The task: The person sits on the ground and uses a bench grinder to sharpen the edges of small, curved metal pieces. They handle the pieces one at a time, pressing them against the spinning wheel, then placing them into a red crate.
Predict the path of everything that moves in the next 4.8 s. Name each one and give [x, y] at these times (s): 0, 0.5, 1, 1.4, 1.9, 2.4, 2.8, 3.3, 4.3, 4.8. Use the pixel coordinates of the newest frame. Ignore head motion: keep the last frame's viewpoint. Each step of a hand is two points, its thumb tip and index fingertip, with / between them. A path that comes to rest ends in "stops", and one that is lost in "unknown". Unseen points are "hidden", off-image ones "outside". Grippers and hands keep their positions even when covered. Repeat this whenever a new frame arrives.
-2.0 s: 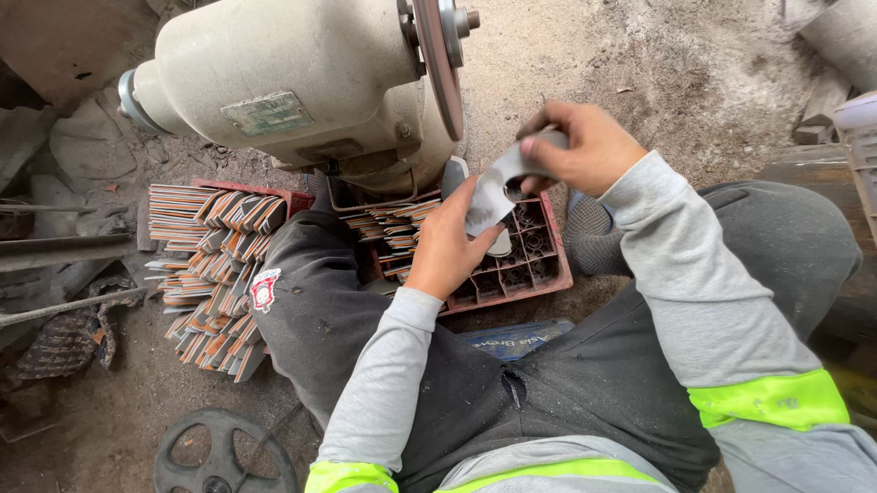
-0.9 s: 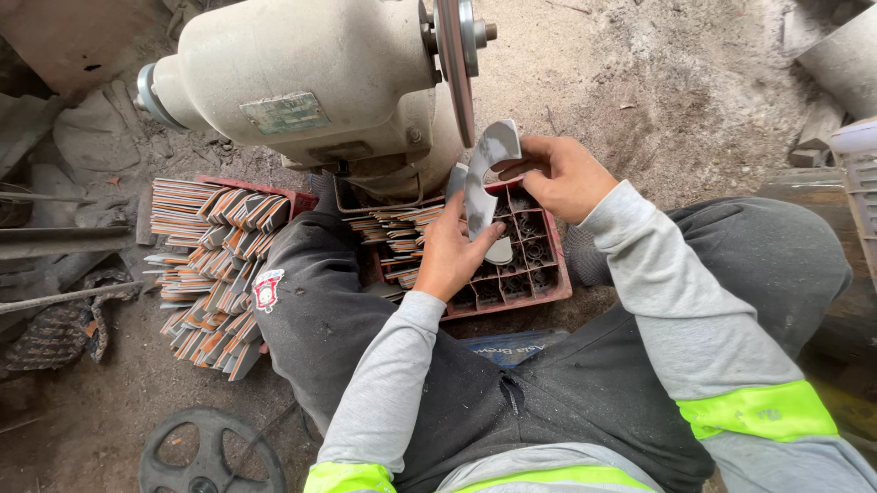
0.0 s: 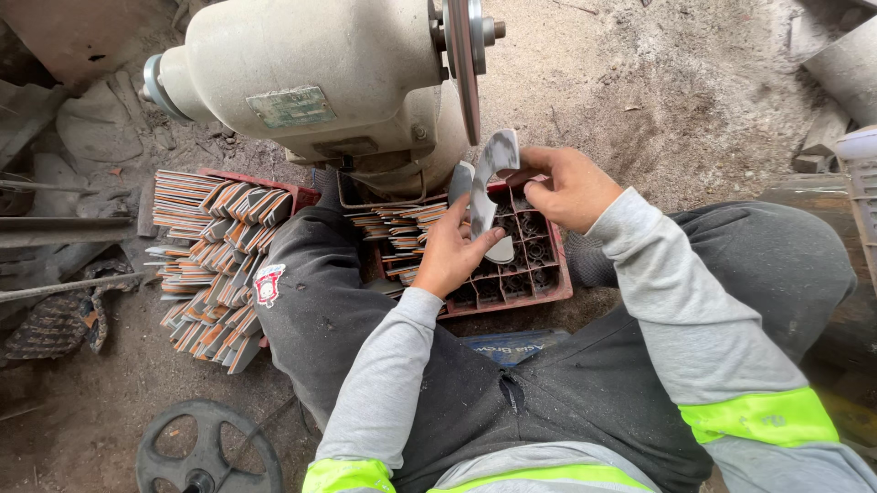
curved silver metal piece: [482, 178] [487, 163] [483, 170] [486, 160] [487, 173] [530, 145] [509, 129] [480, 128] [515, 165] [527, 248]
left hand: [503, 232]/[473, 191] [504, 206]/[504, 176] [505, 226]/[480, 189] [500, 194]/[504, 175] [475, 225]/[454, 180] [528, 226]/[489, 180] [518, 205]/[502, 168] [488, 162]/[492, 146] [505, 238]/[483, 186] [472, 236]/[455, 203]
right hand: [535, 191]/[508, 174] [503, 163]/[484, 114] [519, 190]/[501, 168] [501, 159]/[483, 105] [549, 151]/[518, 155] [543, 168]/[546, 155] [523, 152]/[507, 126] [497, 137]/[480, 80] [523, 163]/[520, 143] [529, 235]/[529, 218]

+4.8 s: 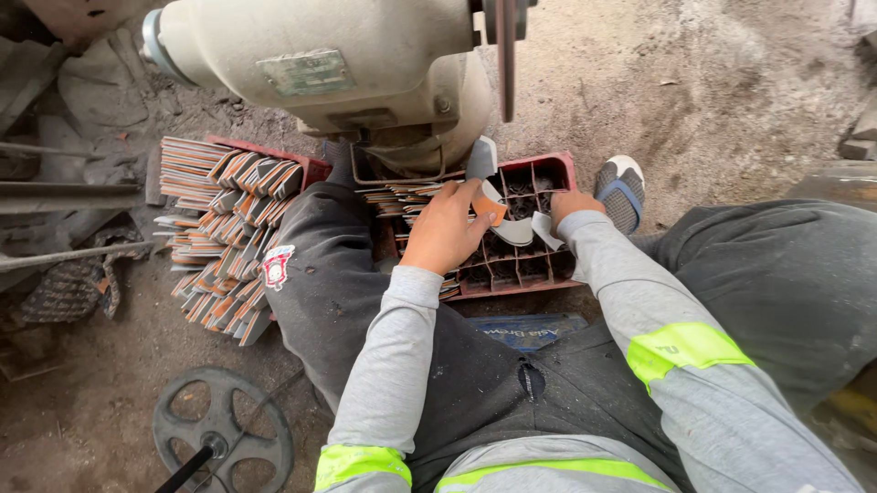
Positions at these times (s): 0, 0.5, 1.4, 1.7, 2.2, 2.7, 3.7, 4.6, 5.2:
curved silver metal piece: [545, 230] [574, 239] stops
curved orange and dark gray metal piece: [481, 192] [469, 181] [562, 194] [545, 133] [535, 126] [558, 143] [545, 142] [551, 154] [531, 92]
left hand: [491, 218]/[475, 182] [477, 214]/[460, 179] [527, 242]/[540, 218] [539, 207]/[533, 177] [534, 190]/[528, 175] [532, 211]/[504, 172] [523, 211]/[512, 174] [518, 219]/[499, 181] [510, 140]/[516, 149]
right hand: [549, 216]/[550, 199] [481, 219]/[486, 195] [585, 124]/[560, 118] [537, 111]/[532, 71] [536, 135]/[509, 70] [544, 140]/[532, 115] [555, 157]/[526, 111] [545, 170]/[518, 139] [529, 106]/[508, 38]

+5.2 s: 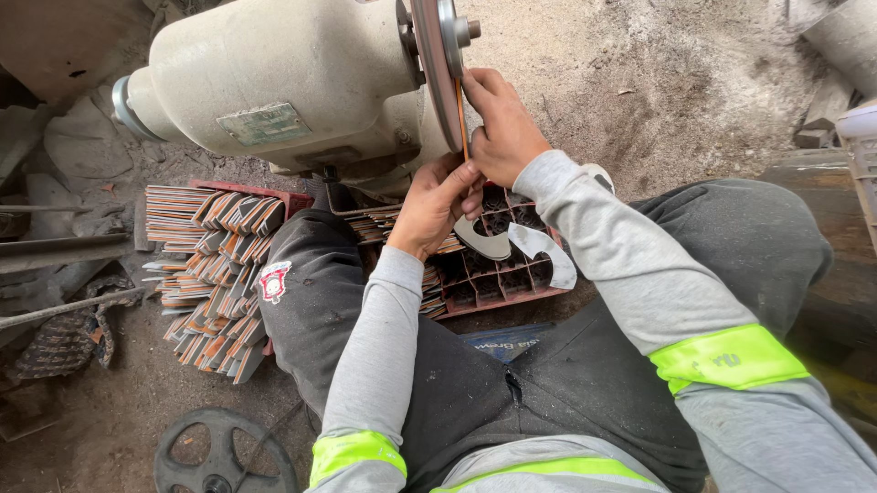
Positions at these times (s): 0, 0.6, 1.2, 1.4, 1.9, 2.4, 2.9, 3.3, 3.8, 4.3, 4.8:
curved orange and dark gray metal piece: [463, 126] [508, 198] [486, 165] [466, 137] [467, 143] [480, 165] [469, 148] [471, 186] [480, 165] [498, 193] [490, 188]
left hand: [471, 163]/[479, 170] [540, 271]/[507, 253] [514, 236]/[483, 175] [490, 186]/[489, 152] [493, 205]/[496, 179] [509, 235]/[486, 183] [492, 208]/[494, 181] [502, 246]/[454, 195] [510, 234]/[495, 185] [515, 270]/[503, 207] [515, 256]/[468, 187]
right hand: [488, 129]/[461, 69] [516, 224]/[505, 183] [498, 128]/[487, 120] [492, 131]/[464, 93] [495, 161]/[467, 117] [509, 163]/[484, 139] [497, 163]/[464, 116] [525, 191]/[495, 175] [504, 167]/[482, 141] [509, 191]/[484, 170] [509, 191]/[483, 164]

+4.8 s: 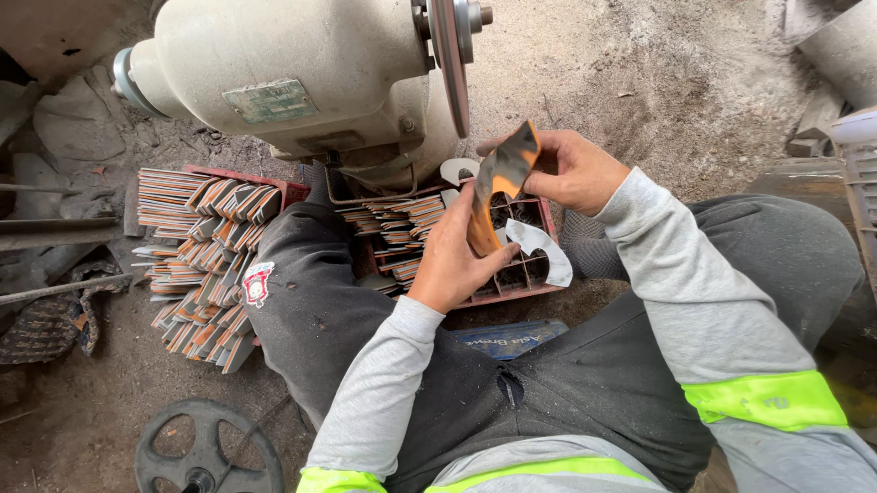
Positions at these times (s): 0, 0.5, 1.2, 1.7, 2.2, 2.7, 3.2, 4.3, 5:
curved orange and dark gray metal piece: [492, 181] [493, 146] [490, 177] [470, 126] [472, 142] [474, 125] [467, 127] [466, 123] [485, 175]
left hand: [515, 249]/[470, 178] [512, 217]/[491, 168] [488, 236]/[480, 197] [486, 172]/[484, 144] [493, 218]/[490, 181] [488, 189]/[482, 160] [482, 182]/[489, 173] [480, 176]/[485, 155] [481, 239]/[469, 201]
right hand: [512, 183]/[486, 156] [499, 139]/[495, 127] [529, 182]/[494, 159] [491, 126]/[467, 75] [501, 167]/[473, 127] [500, 146]/[478, 102] [489, 151]/[465, 96] [481, 140]/[463, 75] [511, 213]/[486, 157]

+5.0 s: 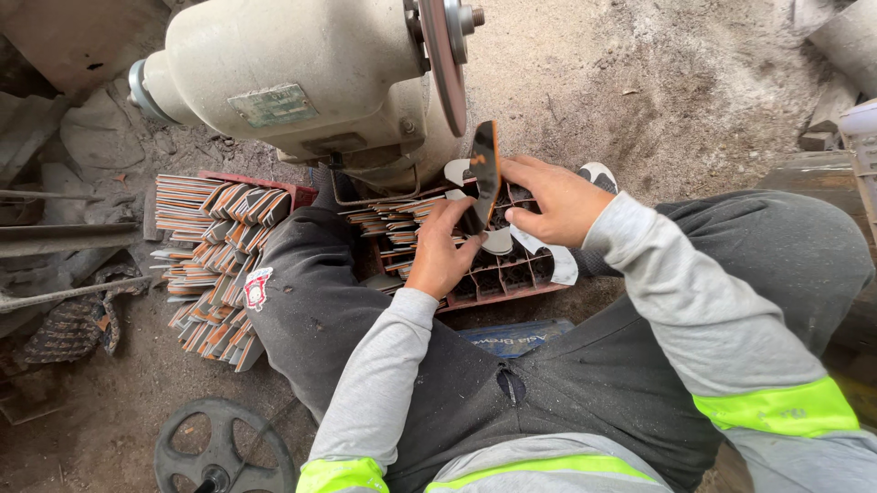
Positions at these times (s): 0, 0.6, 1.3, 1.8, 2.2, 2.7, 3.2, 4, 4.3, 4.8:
curved orange and dark gray metal piece: [486, 174] [473, 146] [511, 182] [499, 170] [470, 124] [477, 165] [475, 139] [472, 125] [472, 163] [512, 203]
left hand: [484, 238]/[472, 200] [500, 222]/[494, 178] [533, 271]/[515, 221] [506, 233]/[477, 175] [483, 165]/[488, 147] [500, 222]/[483, 178] [494, 192]/[495, 165] [485, 180]/[486, 154] [482, 217]/[447, 167] [477, 228]/[455, 173]
right hand: [512, 210]/[486, 156] [502, 174]/[474, 121] [518, 222]/[512, 182] [527, 143]/[518, 127] [494, 132]/[467, 77] [528, 172]/[495, 145] [496, 150]/[470, 105] [491, 150]/[465, 87] [523, 142]/[499, 137] [542, 207]/[536, 200]

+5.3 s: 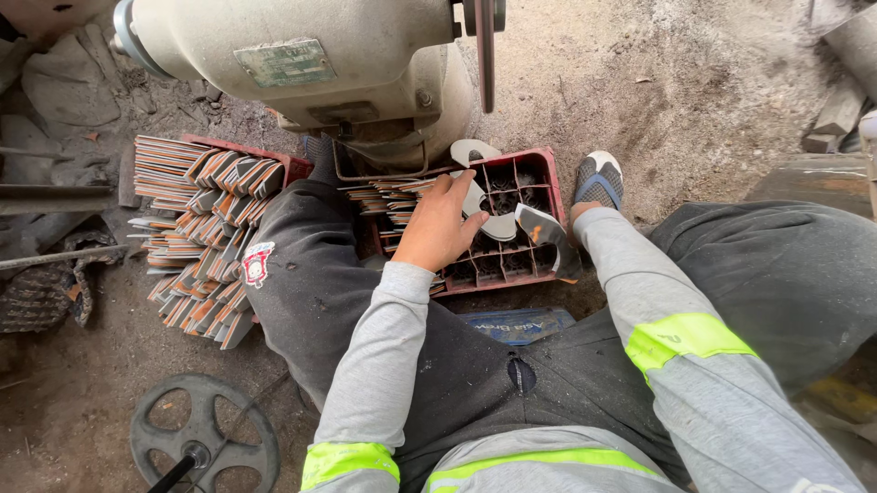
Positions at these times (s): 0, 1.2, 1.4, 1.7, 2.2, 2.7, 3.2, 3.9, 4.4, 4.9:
curved gray metal piece: [473, 147] [524, 101] [535, 155] [566, 194] [502, 99] [513, 140] [499, 122] [518, 153] [498, 99] [526, 157]
left hand: [486, 217]/[468, 167] [468, 205]/[453, 171] [509, 214]/[492, 162] [521, 262]/[541, 237] [497, 156]/[503, 153] [506, 209]/[488, 172] [506, 183]/[506, 173] [482, 204]/[461, 162] [497, 142]/[505, 139] [502, 214]/[481, 175]
right hand: [563, 239]/[569, 229] [548, 114]/[555, 100] [576, 125]/[567, 124] [575, 155]/[555, 149] [499, 106]/[487, 60] [534, 155]/[505, 125] [510, 133]/[492, 78] [539, 156]/[510, 136] [513, 108]/[492, 43] [541, 166]/[512, 145]

